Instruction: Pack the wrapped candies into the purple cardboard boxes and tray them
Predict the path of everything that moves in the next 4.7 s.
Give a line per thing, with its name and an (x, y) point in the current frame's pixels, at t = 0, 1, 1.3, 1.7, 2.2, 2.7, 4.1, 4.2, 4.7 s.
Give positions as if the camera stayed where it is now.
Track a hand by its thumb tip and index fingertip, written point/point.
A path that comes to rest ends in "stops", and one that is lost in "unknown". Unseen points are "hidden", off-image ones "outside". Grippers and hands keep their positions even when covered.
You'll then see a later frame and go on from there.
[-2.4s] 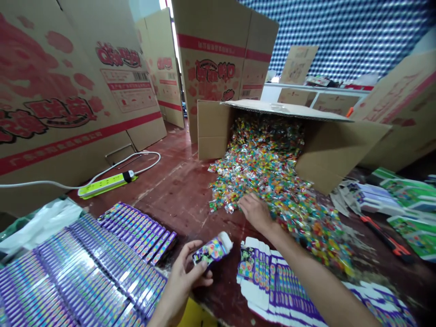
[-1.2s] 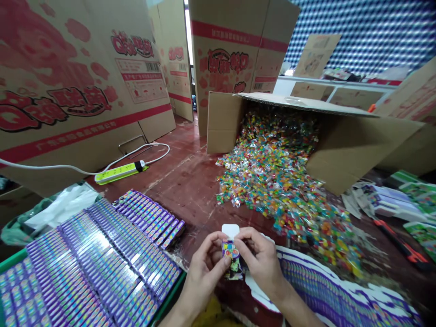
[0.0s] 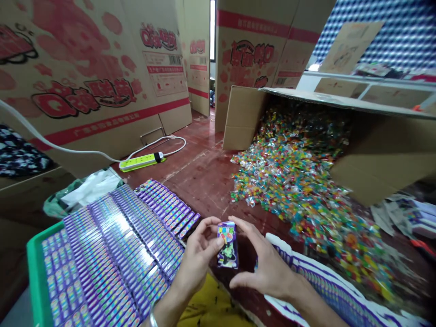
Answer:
purple candy box: (228, 245) (189, 237) (195, 229) stops
purple candy box: (266, 258) (266, 258) (266, 258) (267, 253) (267, 267) (266, 285) (247, 271) (248, 274) (247, 270)
left hand: (227, 241)/(222, 225) (176, 220)/(171, 216) (240, 261)/(234, 248) (261, 269)/(255, 255) (274, 270)/(276, 257) (286, 310)/(293, 297) (247, 265)/(246, 248) (249, 265)/(245, 249) (249, 265)/(237, 248)
right hand: (231, 276)/(232, 221) (169, 248)/(196, 202) (261, 222)/(258, 224) (275, 234)/(270, 231) (284, 245)/(277, 236) (280, 305)/(276, 302) (256, 251)/(250, 249) (256, 249)/(250, 253) (248, 248)/(251, 248)

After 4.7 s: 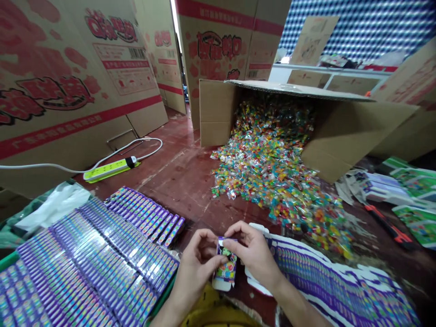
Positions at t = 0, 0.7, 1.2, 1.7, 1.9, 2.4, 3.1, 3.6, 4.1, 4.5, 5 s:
purple candy box: (226, 263) (222, 255) (218, 244) (233, 240) (234, 239) (234, 246) (229, 253) (230, 255) (219, 249) (185, 240) (177, 239)
wrapped colorful candy: hidden hidden (265, 184) (244, 214) hidden hidden hidden hidden hidden hidden hidden
left hand: (227, 257)/(215, 243) (221, 248)/(215, 234) (217, 251)/(214, 236) (230, 248)/(230, 241) (232, 250)/(232, 242) (232, 254)/(226, 227) (228, 256)/(220, 235) (226, 260)/(223, 233) (215, 244)/(213, 225) (108, 198)/(104, 193) (130, 195)/(128, 194)
right hand: (225, 241)/(228, 241) (227, 282)/(219, 233) (260, 190)/(257, 186) (248, 206)/(247, 206) (234, 220)/(234, 226) (236, 239)/(230, 231) (233, 239)/(236, 238) (227, 234)/(233, 241) (222, 271)/(219, 227) (173, 255)/(187, 211) (152, 250)/(171, 224)

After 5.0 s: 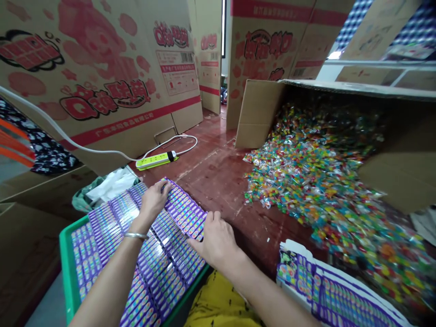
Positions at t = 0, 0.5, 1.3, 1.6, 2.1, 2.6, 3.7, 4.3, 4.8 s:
purple candy box: (288, 270) (288, 270) (288, 270) (288, 270) (288, 270) (299, 270) (279, 271) (281, 270) (278, 279)
left hand: (172, 185)/(169, 184) (154, 191)/(150, 182) (168, 219)/(158, 204) (160, 223)/(150, 205) (287, 282)/(278, 235) (298, 278)/(287, 265) (286, 269)/(288, 262) (280, 269)/(275, 245) (277, 268)/(264, 247)
right hand: (190, 242)/(207, 221) (189, 246)/(216, 209) (205, 196)/(195, 191) (210, 193)/(203, 186) (304, 237)/(297, 242) (318, 250)/(314, 254) (297, 274)/(293, 261) (287, 260)/(285, 246) (284, 259)/(287, 259)

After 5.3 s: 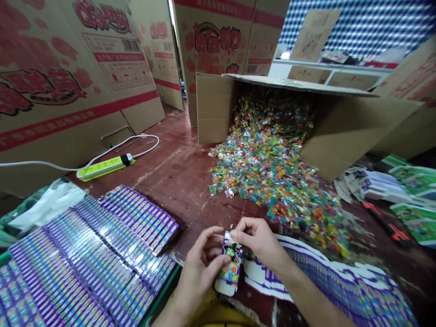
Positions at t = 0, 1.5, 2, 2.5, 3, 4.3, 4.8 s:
purple candy box: (230, 261) (225, 238) (232, 239) (236, 242) (236, 241) (236, 256) (225, 255)
wrapped colorful candy: hidden (243, 216) (235, 225) hidden hidden hidden hidden
left hand: (229, 256)/(223, 233) (221, 248)/(226, 232) (228, 250)/(231, 233) (232, 254)/(234, 233) (236, 254)/(225, 222) (234, 257)/(230, 235) (224, 249)/(221, 234)
right hand: (231, 233)/(238, 241) (241, 221)/(238, 221) (246, 216)/(241, 215) (241, 228)/(239, 230) (247, 244)/(245, 225) (236, 236)/(241, 242) (228, 284)/(225, 232)

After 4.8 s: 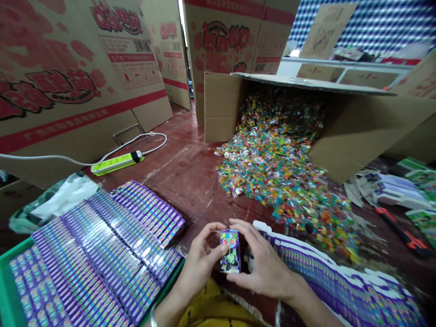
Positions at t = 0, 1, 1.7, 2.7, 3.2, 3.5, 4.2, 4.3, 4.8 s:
purple candy box: (230, 252) (180, 236) stops
purple candy box: hidden hidden (254, 242) (238, 269) (243, 261) (242, 251) (243, 259) stops
left hand: (229, 246)/(227, 231) (158, 253)/(146, 267) (250, 266)/(244, 249) (248, 283)/(259, 261) (247, 258)/(254, 253) (244, 250)/(234, 231) (242, 256)/(233, 238) (242, 257)/(231, 240) (241, 259)/(237, 233)
right hand: (233, 280)/(231, 229) (200, 241)/(212, 204) (265, 223)/(261, 221) (260, 277)/(249, 260) (257, 255)/(256, 242) (250, 244)/(249, 242) (252, 240)/(253, 238) (249, 241)/(251, 243) (246, 233)/(251, 242)

